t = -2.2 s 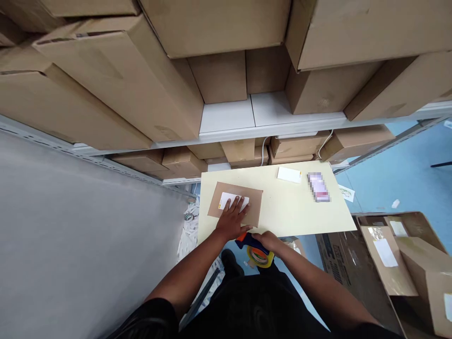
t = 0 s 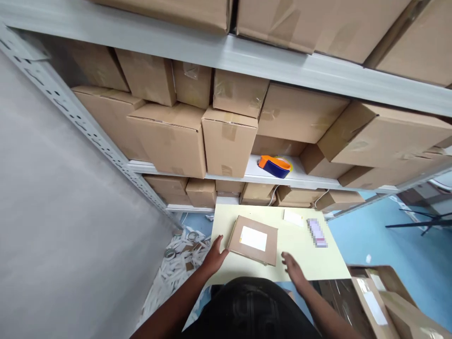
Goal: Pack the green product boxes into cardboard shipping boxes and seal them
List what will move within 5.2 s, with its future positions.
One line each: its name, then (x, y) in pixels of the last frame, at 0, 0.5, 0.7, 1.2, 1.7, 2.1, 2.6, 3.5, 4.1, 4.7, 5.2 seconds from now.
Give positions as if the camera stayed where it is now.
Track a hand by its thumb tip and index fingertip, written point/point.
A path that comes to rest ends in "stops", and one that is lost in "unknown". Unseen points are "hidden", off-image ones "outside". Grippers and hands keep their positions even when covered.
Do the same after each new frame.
white shipping label: (292, 217) (292, 217) (292, 217) (292, 217) (292, 217) (292, 217) (292, 217) (294, 215) (289, 214) (271, 215) (267, 209)
left hand: (227, 249)/(226, 235) (238, 252)/(240, 239) (242, 240)/(240, 230) (292, 223)/(292, 224) (288, 213)/(288, 215) (287, 214)/(287, 216) (289, 214)/(288, 217) (296, 211)/(299, 213) (292, 205)/(290, 208) (274, 209)/(271, 210) (272, 203)/(271, 208)
right hand: (285, 248)/(281, 251) (286, 241)/(283, 239) (286, 238)/(283, 234) (313, 261)/(312, 267) (321, 264)/(317, 269) (317, 256)/(312, 262) (317, 255)/(313, 260) unknown

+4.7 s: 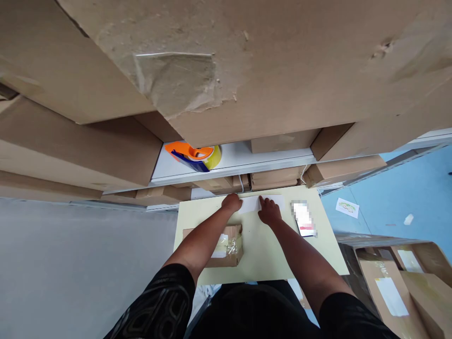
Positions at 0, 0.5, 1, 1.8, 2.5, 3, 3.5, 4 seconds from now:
white shipping label: (249, 203) (236, 201) (247, 212) (189, 253) (202, 258) (210, 255) (210, 254) (192, 254)
left hand: (241, 201)/(239, 202) (227, 201)/(227, 207) (175, 262)/(189, 256) outside outside outside outside (134, 319)/(138, 318)
right hand: (263, 211)/(261, 196) (257, 212)/(260, 196) (214, 242)/(216, 246) outside/(113, 327) outside outside (127, 338)/(143, 329) (132, 322)/(143, 306)

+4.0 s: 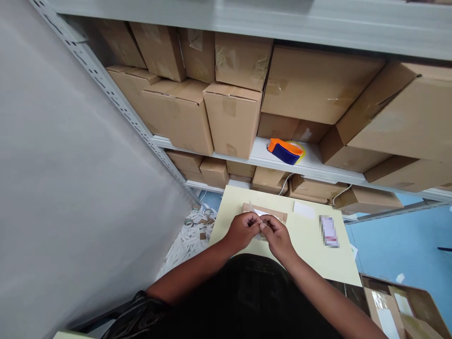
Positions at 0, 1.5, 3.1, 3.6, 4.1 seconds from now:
small taped cardboard shipping box: (265, 218) (265, 218) (272, 223) (308, 228) (358, 249)
white shipping label: (260, 215) (265, 223) (270, 222) (300, 222) (347, 246)
left hand: (261, 224)/(259, 227) (253, 217)/(254, 214) unknown
right hand: (262, 224)/(260, 222) (279, 230)/(278, 226) (301, 246)/(302, 242) (362, 268)/(358, 263) (434, 306)/(420, 298)

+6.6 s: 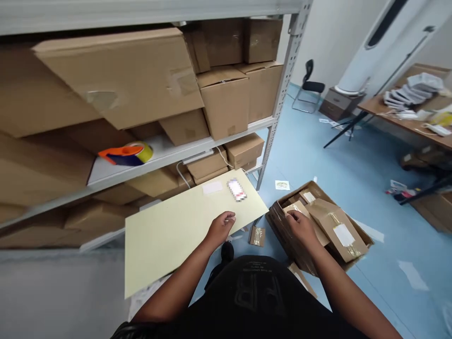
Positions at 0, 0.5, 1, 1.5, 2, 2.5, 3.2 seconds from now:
left hand: (235, 217)/(236, 215) (211, 285)/(211, 275) outside outside outside unknown
right hand: (287, 214)/(285, 215) (268, 235)/(267, 236) (196, 320)/(203, 310) outside outside outside outside

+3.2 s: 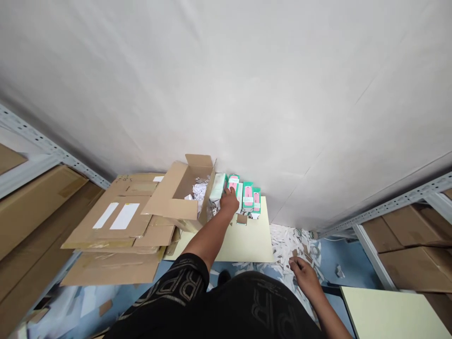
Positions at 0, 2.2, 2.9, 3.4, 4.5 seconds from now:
green product box: (232, 186) outside outside outside outside
left hand: (236, 201)/(231, 188) outside outside outside outside

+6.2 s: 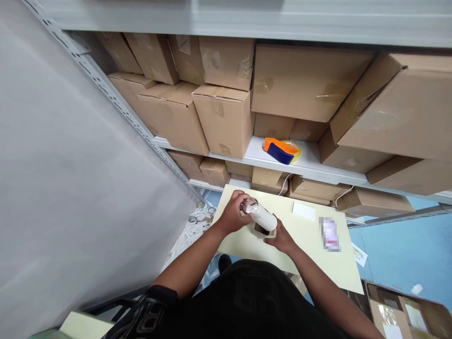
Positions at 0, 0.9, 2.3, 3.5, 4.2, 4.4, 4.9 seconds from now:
green product box: (264, 231) (267, 200) (267, 200) (269, 209) (270, 218) (270, 219) (277, 219)
white bottle with silver cap: (261, 215) (262, 218) (269, 227) (325, 260) (282, 203) (280, 206) (281, 221)
left hand: (251, 216)/(251, 202) (260, 214)/(260, 207) (270, 229)/(270, 213) (271, 189)/(268, 189) (265, 212)/(262, 218) (265, 211)/(262, 217) (268, 220)/(265, 224)
right hand: (267, 239)/(273, 216) (276, 232)/(266, 226) (268, 218)/(271, 210) (327, 238)/(326, 235) (284, 205)/(291, 190) (282, 213)/(286, 196) (282, 229)/(279, 213)

